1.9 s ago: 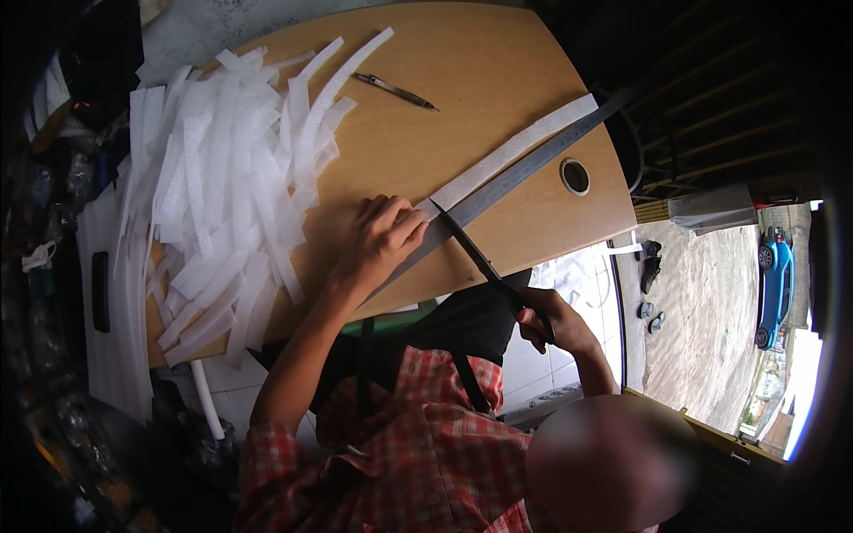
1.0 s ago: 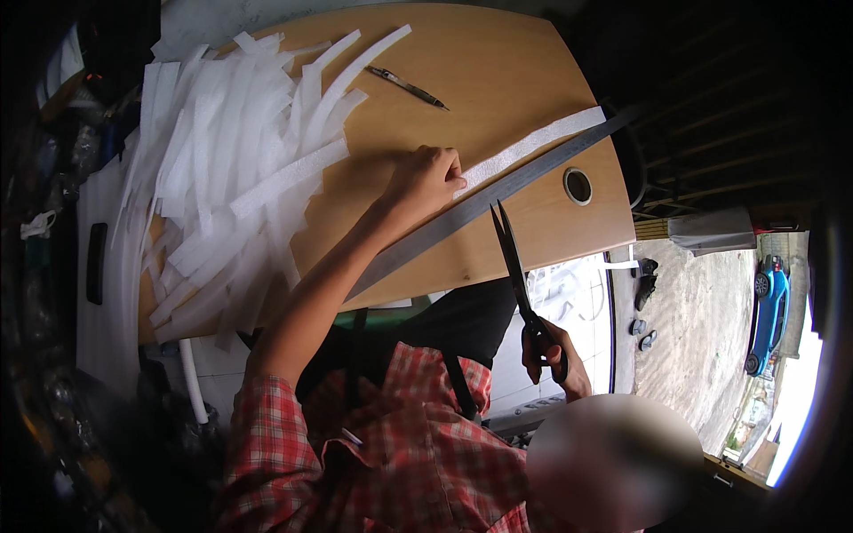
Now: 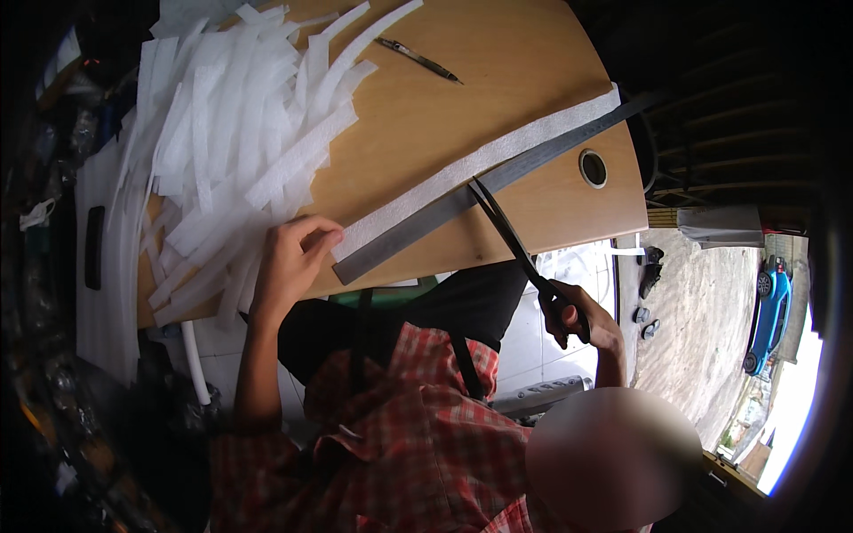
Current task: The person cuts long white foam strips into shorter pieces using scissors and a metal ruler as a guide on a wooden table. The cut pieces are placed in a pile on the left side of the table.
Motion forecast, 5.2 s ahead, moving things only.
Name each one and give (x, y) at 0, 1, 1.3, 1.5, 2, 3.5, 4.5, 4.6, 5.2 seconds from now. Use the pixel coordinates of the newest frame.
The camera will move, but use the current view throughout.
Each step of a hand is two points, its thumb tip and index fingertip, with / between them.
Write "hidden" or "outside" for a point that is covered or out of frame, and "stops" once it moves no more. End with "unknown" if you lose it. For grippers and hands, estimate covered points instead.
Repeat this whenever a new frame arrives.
black scissors: (532, 272) (506, 254) (502, 269) (524, 265) (534, 287) (512, 256) (510, 256) (507, 255) (517, 270)
white foam strip: (476, 161) (470, 163) (540, 129) (540, 129) (532, 132) (469, 160) (483, 168) (483, 170) (531, 125)
left hand: (338, 233)/(336, 232) (311, 238)/(310, 233) (215, 182)/(211, 178) (281, 130)/(274, 107) (436, 175)/(424, 165) (318, 243)/(318, 239) (306, 238)/(309, 236) (310, 244)/(313, 241) (263, 178)/(257, 163)
right hand: (576, 317)/(543, 308) (535, 294)/(524, 289) (550, 324)/(521, 312) (573, 316)/(523, 308) (577, 331)/(538, 324) (533, 294)/(525, 301) (559, 295)/(532, 309) (548, 290)/(522, 300) (565, 316)/(516, 316)

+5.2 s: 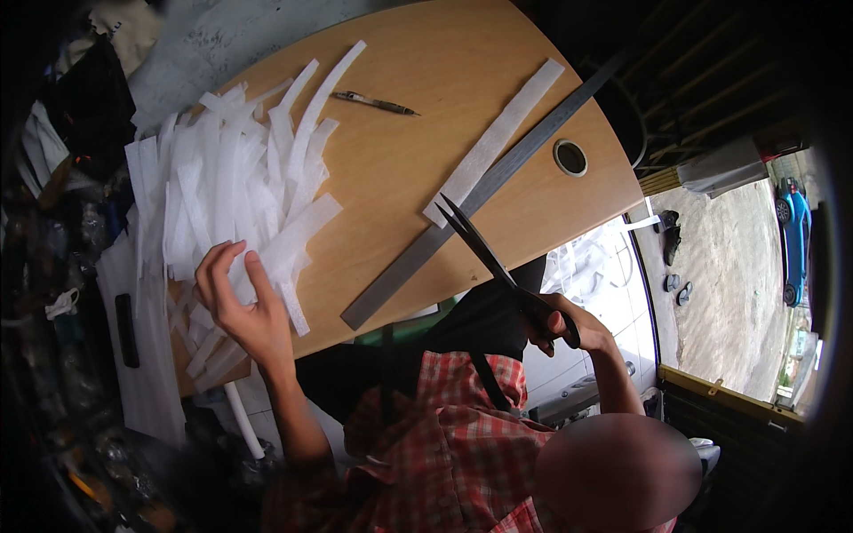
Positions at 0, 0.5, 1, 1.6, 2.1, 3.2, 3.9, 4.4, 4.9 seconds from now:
black scissors: (513, 286) (531, 293) (523, 291) (525, 286) (504, 269) (535, 301) (526, 283) (572, 286) (557, 279)
white foam strip: (493, 141) (484, 156) (421, 212) (426, 209) (425, 212) (418, 198) (366, 213) (335, 232) hidden
left hand: (260, 254)/(251, 243) (409, 233)/(408, 212) (353, 300)/(349, 280) (352, 307)/(347, 285) (346, 315)/(343, 294) (374, 253)/(373, 226) (365, 277)/(353, 255) (329, 253)/(326, 236) (255, 227)/(250, 218)
right hand: (564, 322)/(526, 328) (579, 327)/(552, 340) (567, 322)/(547, 333) (566, 320)/(559, 327) (530, 298)/(538, 309) (576, 335)/(555, 345) (544, 334)/(554, 331) (564, 320)/(565, 324) (544, 276)/(551, 306)

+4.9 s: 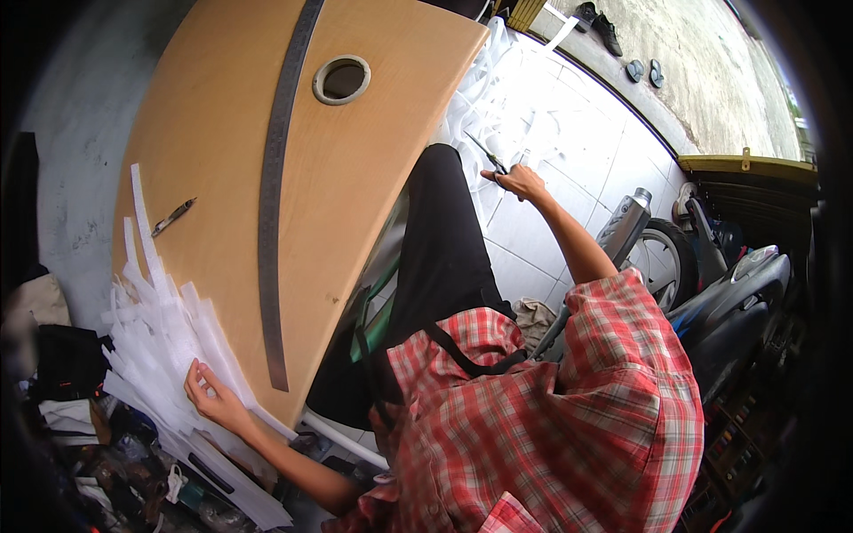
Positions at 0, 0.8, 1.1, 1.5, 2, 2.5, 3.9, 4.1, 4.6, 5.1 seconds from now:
black scissors: (496, 163) (496, 144) (561, 128) (593, 41) (159, 274) hidden (424, 40) (379, 185) (330, 213) (342, 175)
long white foam strip: hidden hidden (522, 69) outside hidden (102, 122) (188, 42) (219, 37) (239, 99) (225, 202)
left hand: (201, 368)/(196, 361) (221, 368)/(224, 359) (254, 358)/(280, 310) unknown
right hand: (479, 172)/(511, 191) (494, 143)/(505, 164) (569, 134)/(563, 156) (639, 84)/(601, 105) (243, 451)/(291, 249) unknown

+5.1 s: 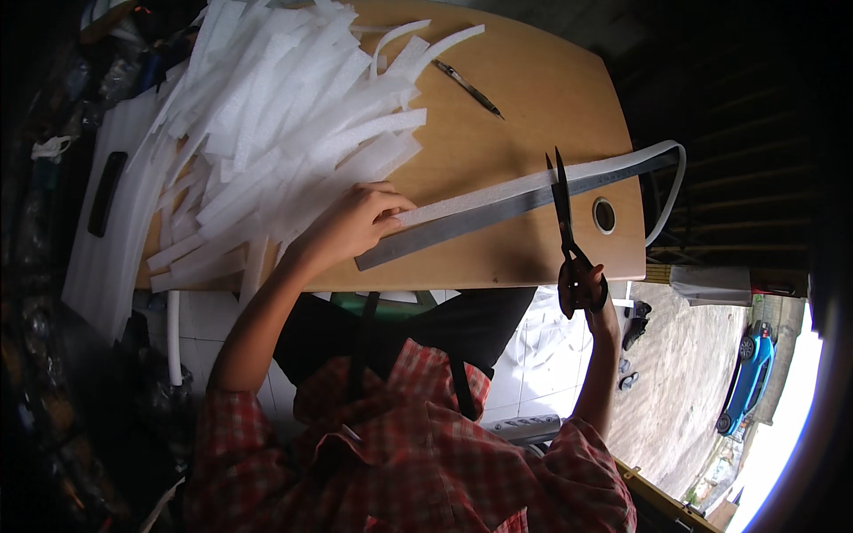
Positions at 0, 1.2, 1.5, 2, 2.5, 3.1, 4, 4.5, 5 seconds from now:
black scissors: (568, 244) (554, 268) (534, 281) (534, 278) (517, 287) (519, 304) (531, 276) (523, 290) (542, 299)
long white foam strip: (560, 175) (592, 161) (591, 162) (588, 161) (622, 156) (582, 176) (547, 180) (578, 174) (588, 167)
left hand: (402, 222)/(411, 205) (457, 216)/(468, 207) (461, 215)/(475, 205) (463, 215)/(476, 200) (459, 146)/(475, 130) (431, 220)/(442, 199) (365, 247)/(378, 223) (319, 181)/(318, 155) (484, 193)/(494, 174)
right hand: (602, 266)/(566, 288) (579, 297)/(555, 309) (555, 311)/(531, 306) (536, 307)/(536, 314) (550, 335)/(523, 333) (555, 354)/(517, 350) (548, 304)/(532, 314) (557, 331)/(531, 334) (578, 339)/(540, 345)

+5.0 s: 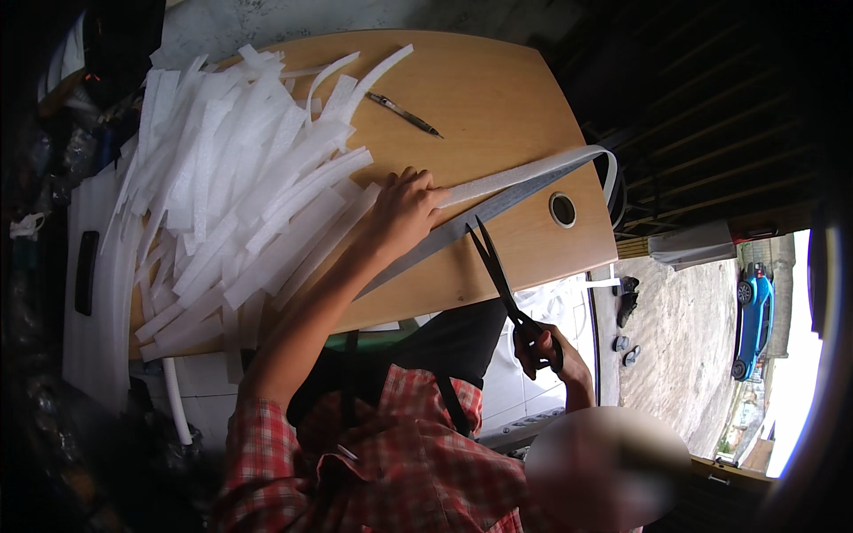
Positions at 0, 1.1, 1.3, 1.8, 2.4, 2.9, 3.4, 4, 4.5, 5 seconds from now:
black scissors: (512, 308) (480, 290) (479, 285) (486, 312) (488, 306) (486, 285) (487, 283) (508, 306) (494, 311) (490, 293)
long white foam strip: (536, 168) (472, 205) (472, 202) (524, 185) (506, 193) (468, 210) (464, 209) (528, 181) (496, 182) (472, 207)
short white foam piece: hidden hidden hidden hidden hidden hidden (374, 249) (388, 191) stops
left hand: (437, 215)/(444, 195) (323, 293)/(331, 277) (322, 290)/(330, 273) (343, 232)/(351, 214) (397, 205)/(390, 203) (327, 260)/(322, 259) (317, 265)/(312, 264) (428, 201)/(424, 187) (396, 227)/(402, 202) (335, 282)/(337, 258)
right hand: (552, 341)/(520, 351) (498, 313)/(480, 306) (493, 312)/(483, 308) (535, 347)/(486, 342) (521, 341)/(485, 331) (513, 314)/(498, 320) (495, 313)/(503, 317) (542, 342)/(507, 342) (527, 347)/(496, 343) (518, 327)/(491, 321)

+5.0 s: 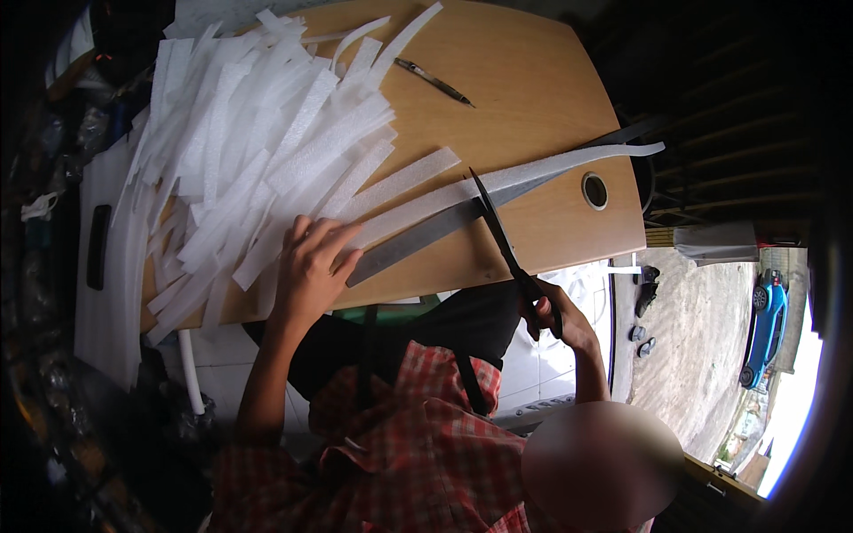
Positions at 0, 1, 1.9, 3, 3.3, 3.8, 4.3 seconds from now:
black scissors: (517, 270) (529, 284) (511, 266) (516, 262) (516, 263) (516, 270) (539, 287)
long white foam strip: (504, 179) (568, 163) (501, 184) (480, 176) (480, 182) (556, 154) (559, 151)
left hand: (355, 252)/(358, 227) (452, 178)/(452, 160) (344, 218)/(347, 214) (343, 251)/(334, 242) (346, 258)/(338, 251) (321, 244)/(313, 232) (480, 188)/(476, 163)
right hand: (545, 309)/(516, 299) (562, 325)/(526, 322) (535, 299)/(522, 304) (539, 297)/(528, 299) (536, 298)/(534, 307) (543, 317)/(536, 316) (569, 330)/(544, 328)

